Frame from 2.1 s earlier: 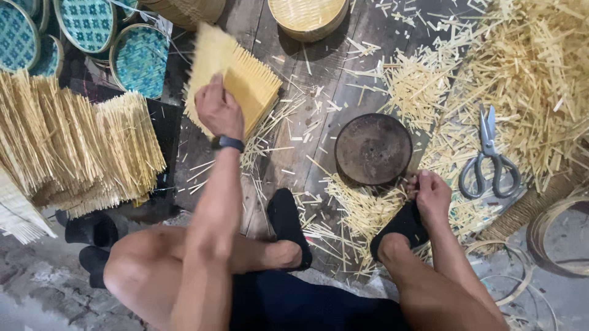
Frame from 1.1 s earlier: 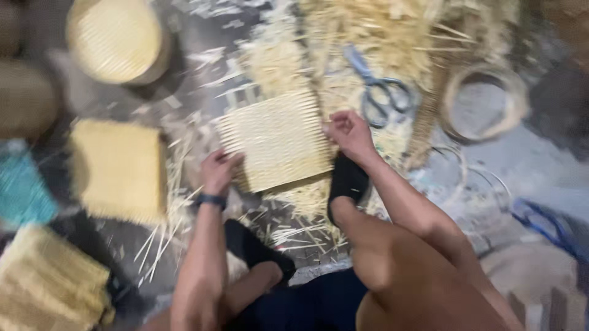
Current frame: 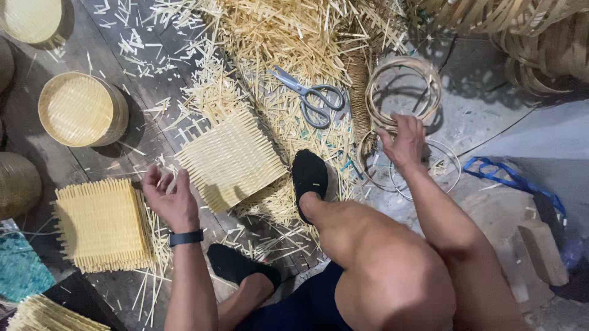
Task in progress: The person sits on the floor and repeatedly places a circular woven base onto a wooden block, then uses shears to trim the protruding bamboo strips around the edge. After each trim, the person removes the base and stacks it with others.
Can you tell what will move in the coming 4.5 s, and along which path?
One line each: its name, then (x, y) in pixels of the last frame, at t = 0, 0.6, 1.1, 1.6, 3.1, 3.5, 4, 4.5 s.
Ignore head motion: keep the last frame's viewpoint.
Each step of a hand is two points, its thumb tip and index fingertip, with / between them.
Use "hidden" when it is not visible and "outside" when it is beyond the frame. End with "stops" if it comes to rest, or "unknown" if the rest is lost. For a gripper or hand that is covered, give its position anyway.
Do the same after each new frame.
thin bamboo hoop: hidden hidden (412, 98) (360, 93) (210, 192) (204, 175) (180, 175) (228, 168)
bundle of bamboo hoops: (403, 94) (415, 91) (410, 103) (405, 104) stops
left hand: (186, 171)/(155, 167) (195, 177)/(172, 169) (198, 169)/(179, 160) (284, 166)/(279, 149) (142, 169)/(156, 181) (126, 172)/(150, 175) (107, 171)/(124, 186) (199, 181)/(193, 175)
right hand: (379, 132)/(393, 114) (372, 89)/(388, 81) (418, 116)/(419, 109) (354, 141)/(356, 137) (222, 128)/(241, 153) (237, 116)/(238, 147) (233, 142)/(225, 165) (250, 148)/(253, 141)

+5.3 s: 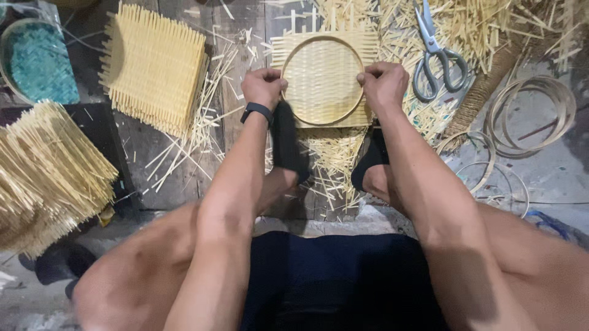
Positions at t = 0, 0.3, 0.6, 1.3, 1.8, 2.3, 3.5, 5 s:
grey metal shears: (434, 53) (434, 53) (434, 53) (434, 53) (434, 53) (434, 53) (403, 76) (391, 73)
woven bamboo mat: (322, 81) (322, 81) (322, 81) (328, 63) (321, 78) (347, 59) (343, 78) (342, 72)
left hand: (283, 83)/(279, 74) (283, 84)/(278, 77) (285, 89)/(281, 83) (316, 43)/(317, 42) (310, 42)/(311, 50) (314, 107)/(320, 96) (331, 118)/(350, 84) (349, 113)/(327, 64)
right hand: (361, 77)/(367, 70) (362, 78)/(367, 73) (359, 80)/(366, 74) (315, 92)/(313, 65) (346, 37)/(340, 37) (449, 105)/(452, 98) (394, 96)/(417, 87) (393, 86)/(405, 74)

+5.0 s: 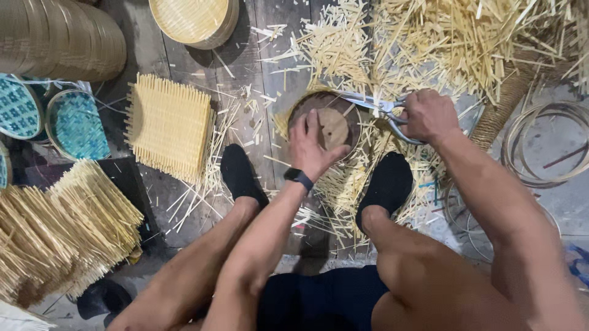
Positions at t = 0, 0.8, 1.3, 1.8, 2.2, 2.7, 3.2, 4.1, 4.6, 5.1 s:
round dark wooden block: (325, 127) (328, 126) (333, 128) (331, 130) (333, 129) (339, 134) (340, 130) (359, 120) (408, 115) (407, 127)
grey metal shears: (387, 109) (388, 104) (380, 103) (387, 107) (447, 93) (436, 85) stops
woven bamboo mat: (318, 124) (326, 121) hidden hidden hidden hidden hidden (345, 111) (311, 116) (296, 68)
thin bamboo hoop: hidden hidden hidden hidden hidden (342, 132) (339, 129) (347, 113) (311, 116) (296, 68)
left hand: (344, 151)/(317, 108) (343, 149)/(319, 106) (345, 154)/(336, 107) (331, 157)/(342, 115) (321, 96)/(319, 96) (328, 95)/(322, 90) (310, 128)/(304, 125) (342, 133)/(334, 115) (282, 99)/(277, 104) (292, 116)/(301, 101)
right hand: (394, 118)/(407, 104) (394, 117)/(411, 99) (391, 119)/(410, 100) (399, 118)/(407, 108) (435, 114)/(469, 96) (376, 127)/(377, 128) (374, 138)/(375, 140) (350, 140)/(372, 122) (429, 133)/(419, 109) (424, 141)/(420, 116)

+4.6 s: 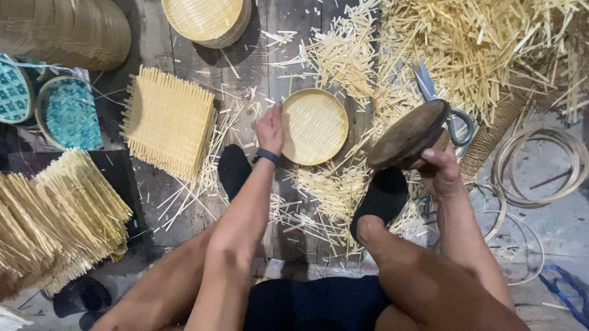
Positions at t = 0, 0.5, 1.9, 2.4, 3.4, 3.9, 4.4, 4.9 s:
round dark wooden block: (410, 135) (406, 146) (328, 115) (324, 115) (324, 115) (324, 115) hidden hidden
woven bamboo mat: (314, 127) (306, 80) outside stops
woven bamboo mat: (168, 121) (168, 121) (168, 121) (154, 111) (169, 107) (183, 65) (332, 122) (330, 118)
woven bamboo mat: hidden hidden hidden hidden (147, 125) (162, 137) (186, 136) (186, 136)
thin bamboo hoop: (314, 127) (306, 80) outside stops
left hand: (285, 108)/(278, 112) (293, 125)/(304, 111) (229, 113)/(217, 91) (191, 133)/(172, 122) (163, 138)/(167, 129) (208, 121)/(207, 109) (295, 129)/(273, 120) (291, 131)/(283, 127)
right hand: (429, 154)/(419, 130) (421, 161)/(418, 137) (359, 131)/(353, 137) (360, 135)/(353, 143) (373, 145)/(366, 149) (382, 133)/(367, 138) (362, 135)/(367, 130) (366, 133)/(376, 123)

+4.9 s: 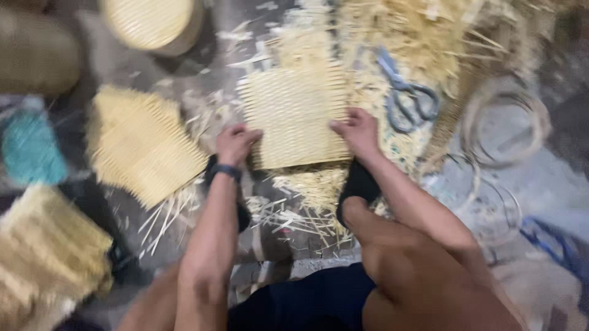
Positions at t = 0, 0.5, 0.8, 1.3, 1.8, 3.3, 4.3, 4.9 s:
thin bamboo hoop: hidden (519, 133) (489, 91) (360, 252) (347, 233) (293, 124) (296, 126) (302, 125)
left hand: (259, 133)/(250, 130) (231, 125)/(215, 116) (333, 131)/(339, 121) (308, 161)/(338, 162) (267, 126)/(301, 169) (257, 129)/(251, 125) (260, 131)/(254, 127) (290, 90)/(289, 88)
right hand: (332, 124)/(341, 113) (500, 142)/(501, 140) (437, 147)/(436, 145) (329, 204)/(325, 190) (295, 183)/(293, 174) (329, 116)/(333, 106) (332, 122)/(338, 115) (284, 168)/(279, 133)

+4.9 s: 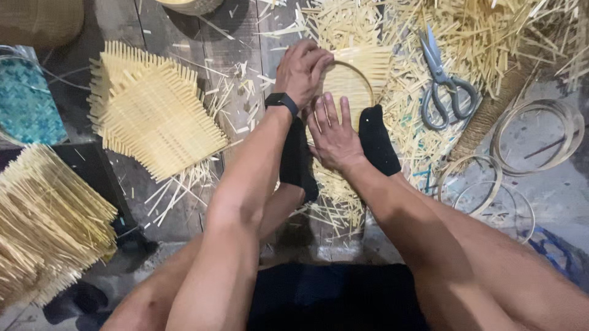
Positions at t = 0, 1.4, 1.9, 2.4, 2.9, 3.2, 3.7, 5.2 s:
round dark wooden block: hidden (325, 116) (342, 96) (338, 100) (347, 114) (341, 114) (346, 114) (340, 110)
grey metal shears: (442, 80) (450, 97) (441, 109) (408, 93) (401, 93) (409, 96) (396, 91) (401, 94)
woven bamboo mat: (341, 97) (343, 160) (358, 95) (354, 101) (362, 113) (359, 110) (361, 112) (364, 106)
left hand: (328, 62)/(326, 59) (303, 138)/(299, 115) (350, 131)/(351, 88) (345, 133)/(345, 90) (334, 148)/(362, 111) (356, 130)/(332, 91) (348, 140)/(350, 94) (358, 133)/(339, 86)
right hand: (309, 148)/(310, 110) (432, 127)/(454, 109) (419, 125)/(436, 121) (405, 110)/(422, 100) (402, 110)/(424, 93) (402, 110)/(424, 92) (400, 109)/(415, 89) (399, 105)/(417, 89)

